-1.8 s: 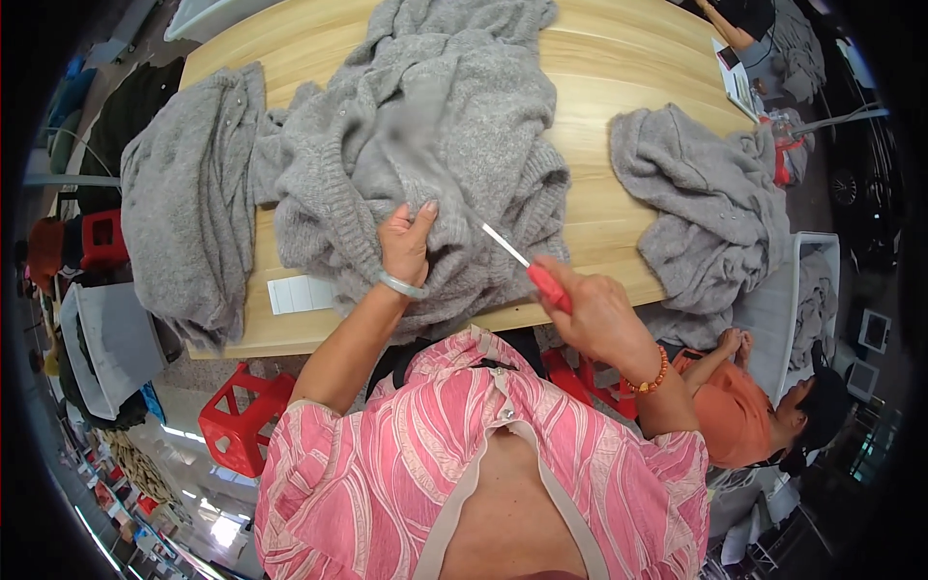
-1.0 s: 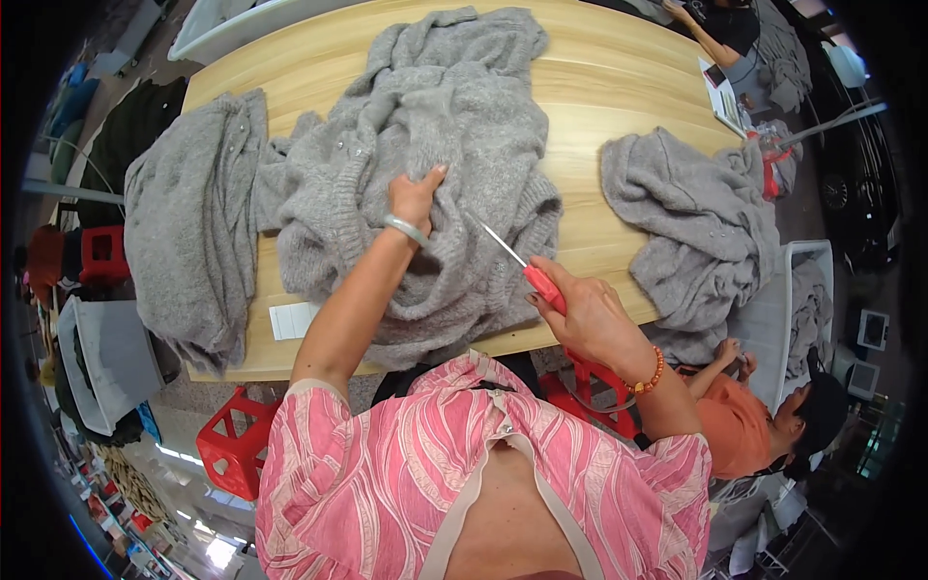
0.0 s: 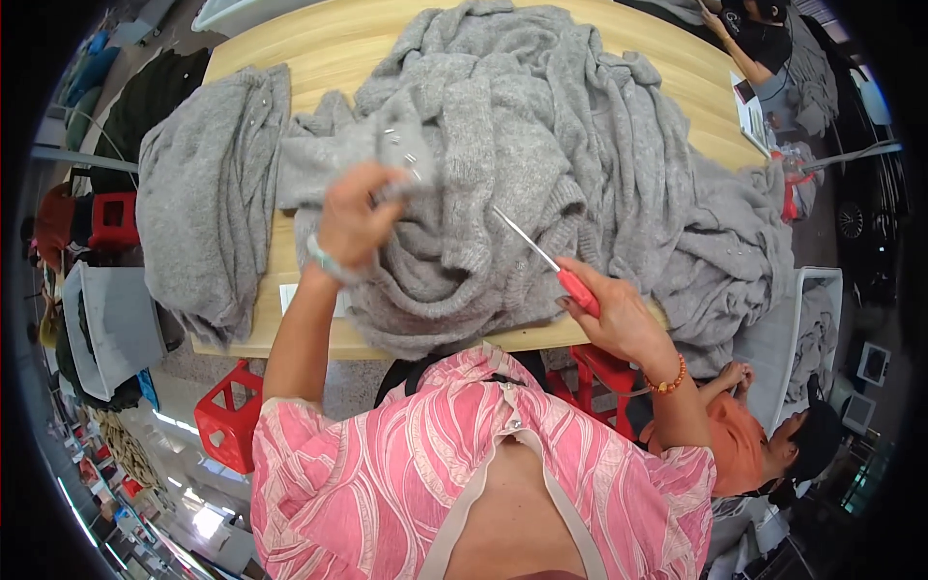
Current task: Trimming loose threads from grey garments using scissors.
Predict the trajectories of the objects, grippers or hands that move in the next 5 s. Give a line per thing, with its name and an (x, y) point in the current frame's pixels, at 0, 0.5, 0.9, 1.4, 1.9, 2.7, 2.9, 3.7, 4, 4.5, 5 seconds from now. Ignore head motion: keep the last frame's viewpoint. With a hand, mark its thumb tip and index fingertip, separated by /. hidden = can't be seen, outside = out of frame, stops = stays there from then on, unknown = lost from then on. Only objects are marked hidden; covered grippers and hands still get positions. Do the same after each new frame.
red-handled scissors: (560, 271) (525, 310) (510, 262) (470, 249) (543, 235) (522, 275) (459, 250) (416, 225) (394, 217) (513, 233) (583, 231)
grey knit cardigan: (435, 181) (424, 183) (412, 181) (425, 173) (435, 199) (422, 200) (413, 211) (426, 208) (466, 210) (335, 159) (127, 346)
left hand: (404, 203)/(403, 182) (434, 235)/(442, 210) (408, 168)/(403, 124) (371, 156)/(386, 156) (500, 282)/(491, 278) (423, 232)/(423, 200) (397, 249)/(397, 218) (447, 307)/(405, 220) (403, 263)/(362, 187) (159, 192)/(138, 155) unknown
right hand: (569, 303)/(564, 264) (546, 336)/(538, 297) (527, 291)/(524, 251) (499, 282)/(500, 257) (555, 277)/(554, 237) (535, 308)/(533, 268) (468, 289)/(477, 240) (436, 275)/(420, 229) (421, 266)/(409, 221) (522, 281)/(517, 243) (578, 270)/(573, 240)

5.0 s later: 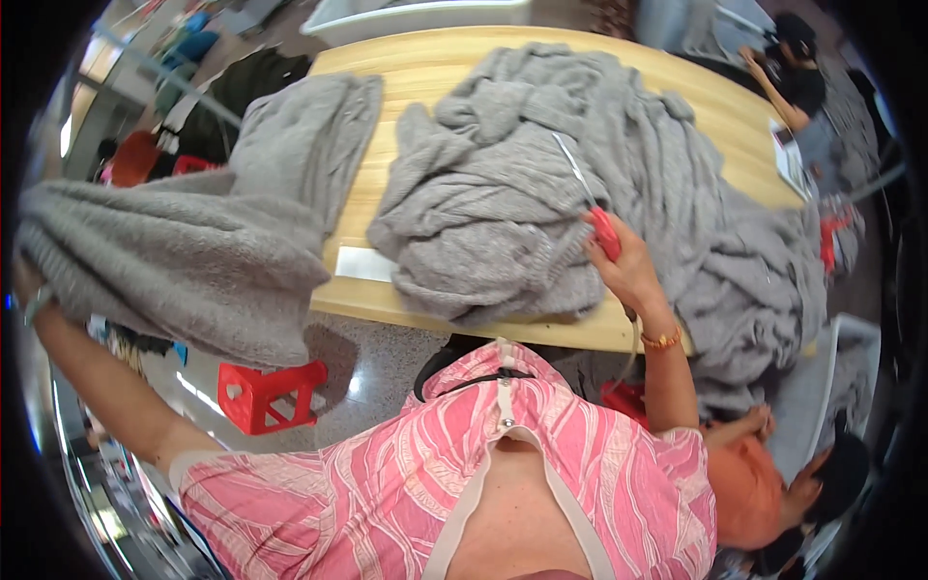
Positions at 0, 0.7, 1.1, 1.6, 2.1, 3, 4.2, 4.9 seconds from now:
red-handled scissors: (594, 209) (574, 190) (594, 215) (613, 239) (624, 283) (530, 298) (567, 248) (570, 282)
grey knit cardigan: (181, 261) (248, 171) (301, 175) (293, 163) stops
grey knit cardigan: (486, 225) (486, 225) (486, 225) (486, 225) (518, 201) (503, 210) (499, 189) (507, 198)
right hand: (590, 244)/(586, 217) (565, 216)/(564, 197) (579, 237)/(587, 219) (604, 261)/(614, 244) (619, 306)/(625, 285) (545, 321)/(543, 296) (565, 272)/(572, 248) (579, 303)/(583, 285)

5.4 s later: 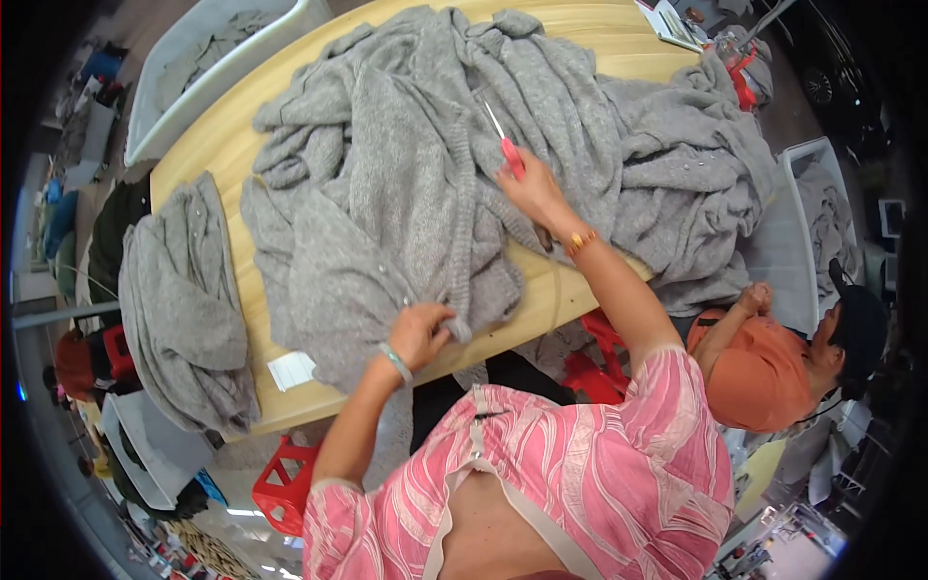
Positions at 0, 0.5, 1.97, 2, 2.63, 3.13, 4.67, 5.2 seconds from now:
red-handled scissors: (506, 142) (440, 91) (452, 322) (446, 321) (401, 299) (391, 301) (542, 283) (524, 288)
grey knit cardigan: (399, 239) (370, 222) (354, 265) (351, 265) (339, 261) (333, 263) (381, 266) (393, 267)
left hand: (443, 330)/(446, 313) (400, 284)/(406, 266) (327, 252)/(319, 254) (329, 249)/(323, 250) (314, 240)/(318, 240) (319, 234)/(317, 237) (434, 303)/(455, 257) (341, 278)/(349, 262)
right hand: (494, 178)/(504, 154) (440, 124)/(442, 98) (478, 343)/(456, 311) (472, 341)/(451, 309) (422, 319)/(408, 289) (416, 316)/(409, 289) (548, 308)/(550, 281) (535, 314)/(534, 285)

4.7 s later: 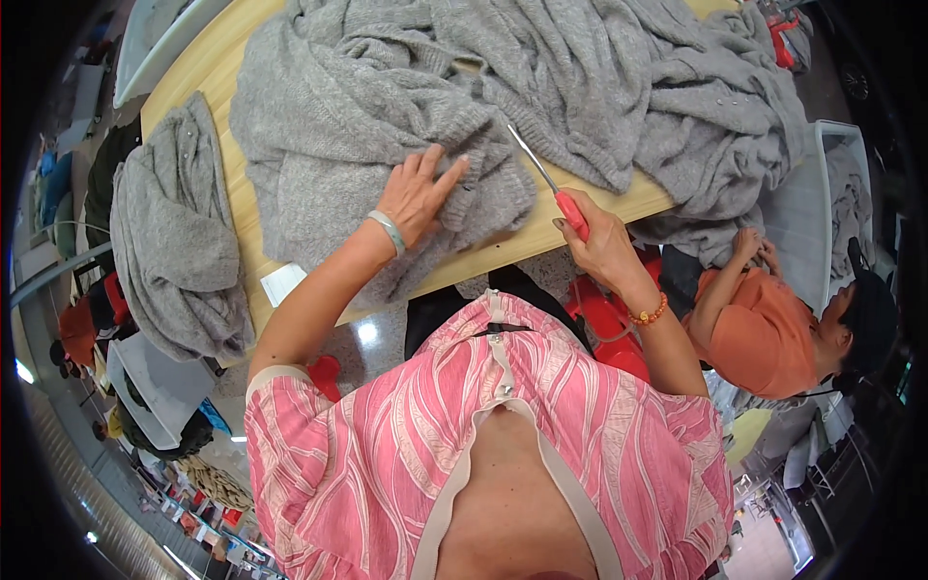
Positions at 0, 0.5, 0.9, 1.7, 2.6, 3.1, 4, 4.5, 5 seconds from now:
red-handled scissors: (558, 193) (538, 196) (544, 185) (408, 166) (490, 131) (507, 139) (504, 122) outside (514, 240)
grey knit cardigan: (377, 159) (395, 159) (211, 203) (147, 307) (140, 256) stops
grey knit cardigan: hidden hidden (412, 179) (412, 179) (412, 179) (340, 162) (305, 177) (327, 41) (482, 44)
left hand: (437, 209)/(463, 158) (335, 181)/(345, 163) (113, 279)/(95, 261) unknown
right hand: (562, 220)/(566, 192) (548, 226)/(549, 195) (546, 216)/(545, 183) (421, 192)/(416, 165) (489, 160)/(496, 134) (509, 167)/(509, 138) (516, 150)/(506, 111) outside (534, 273)/(520, 246)

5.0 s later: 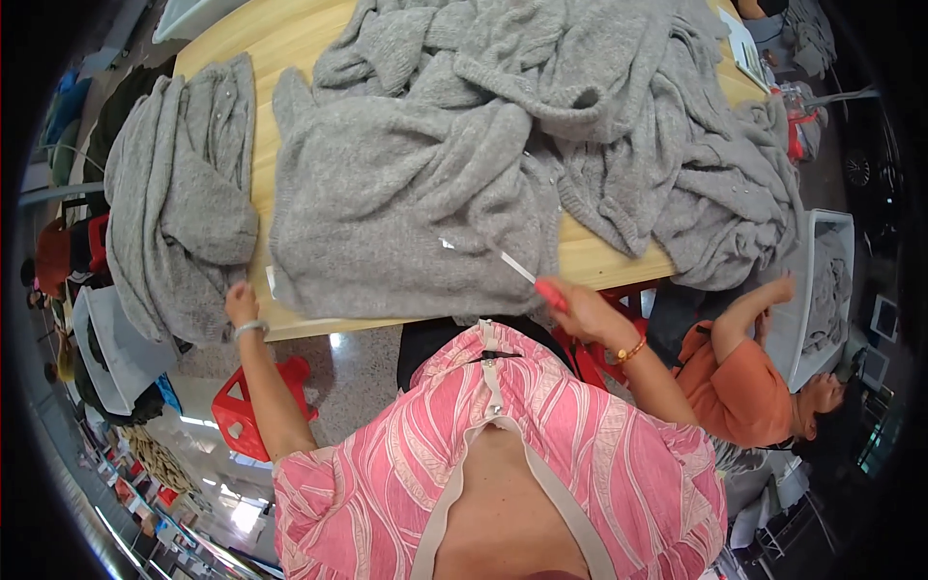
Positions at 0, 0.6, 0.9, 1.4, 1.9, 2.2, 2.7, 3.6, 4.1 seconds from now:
red-handled scissors: (536, 283) (478, 124) (500, 298) (527, 191) (494, 111) (468, 108) (527, 194) (433, 193) (533, 165)
grey knit cardigan: (406, 210) (431, 206) (426, 226) (409, 236) (385, 226) (393, 207) (392, 206) (376, 203) (386, 187)
left hand: (247, 283)/(244, 281) (355, 137)/(364, 116) (267, 205)/(271, 190) (330, 213)/(322, 191) (239, 205)/(235, 187) (365, 172)/(372, 144) (461, 168)/(463, 140) (383, 148)/(377, 121) (455, 167)/(458, 123)
right hand: (550, 316)/(541, 289) (516, 153)/(491, 124) (522, 330)/(505, 297) (526, 219)/(534, 196) (494, 149)/(497, 112) (474, 140)/(476, 113) (533, 220)/(536, 199) (460, 211)/(454, 189) (533, 196)/(539, 174)

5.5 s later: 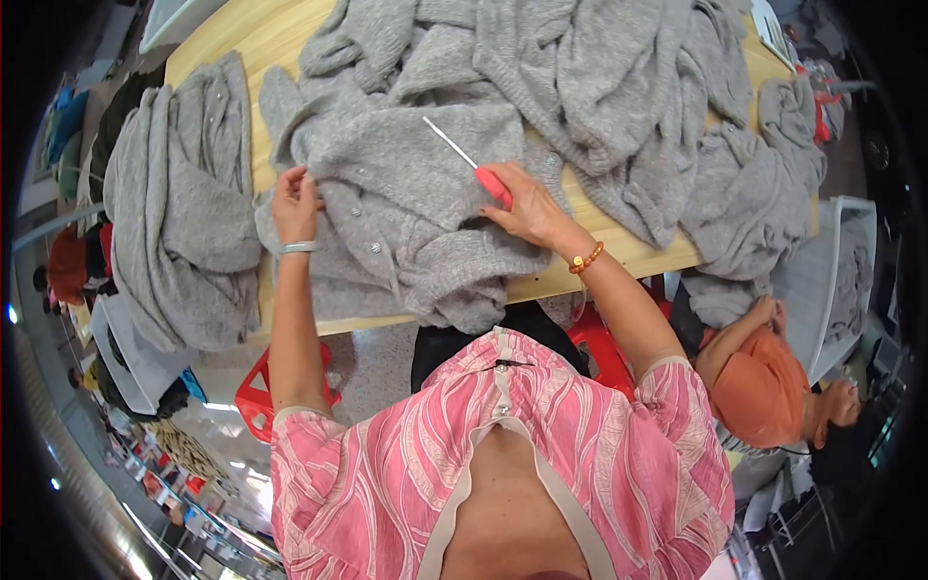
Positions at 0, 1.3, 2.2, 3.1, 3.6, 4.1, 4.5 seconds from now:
red-handled scissors: (478, 171) (499, 244) (461, 227) (459, 236) (583, 241) (587, 261) (553, 309)
grey knit cardigan: (406, 203) (404, 203) (402, 202) (403, 206) (404, 210) (428, 195) (487, 253)
left hand: (305, 180)/(302, 171) (406, 188)/(409, 189) (363, 166)/(375, 163) (365, 181)/(371, 179) (399, 291)/(416, 262) (444, 218)/(456, 205) (382, 275)/(321, 239)
right hand: (485, 207)/(485, 168) (519, 267)/(508, 232) (484, 250)/(470, 215) (484, 259)/(473, 226) (586, 269)/(591, 235) (591, 289)/(594, 260) (572, 332)/(562, 297)

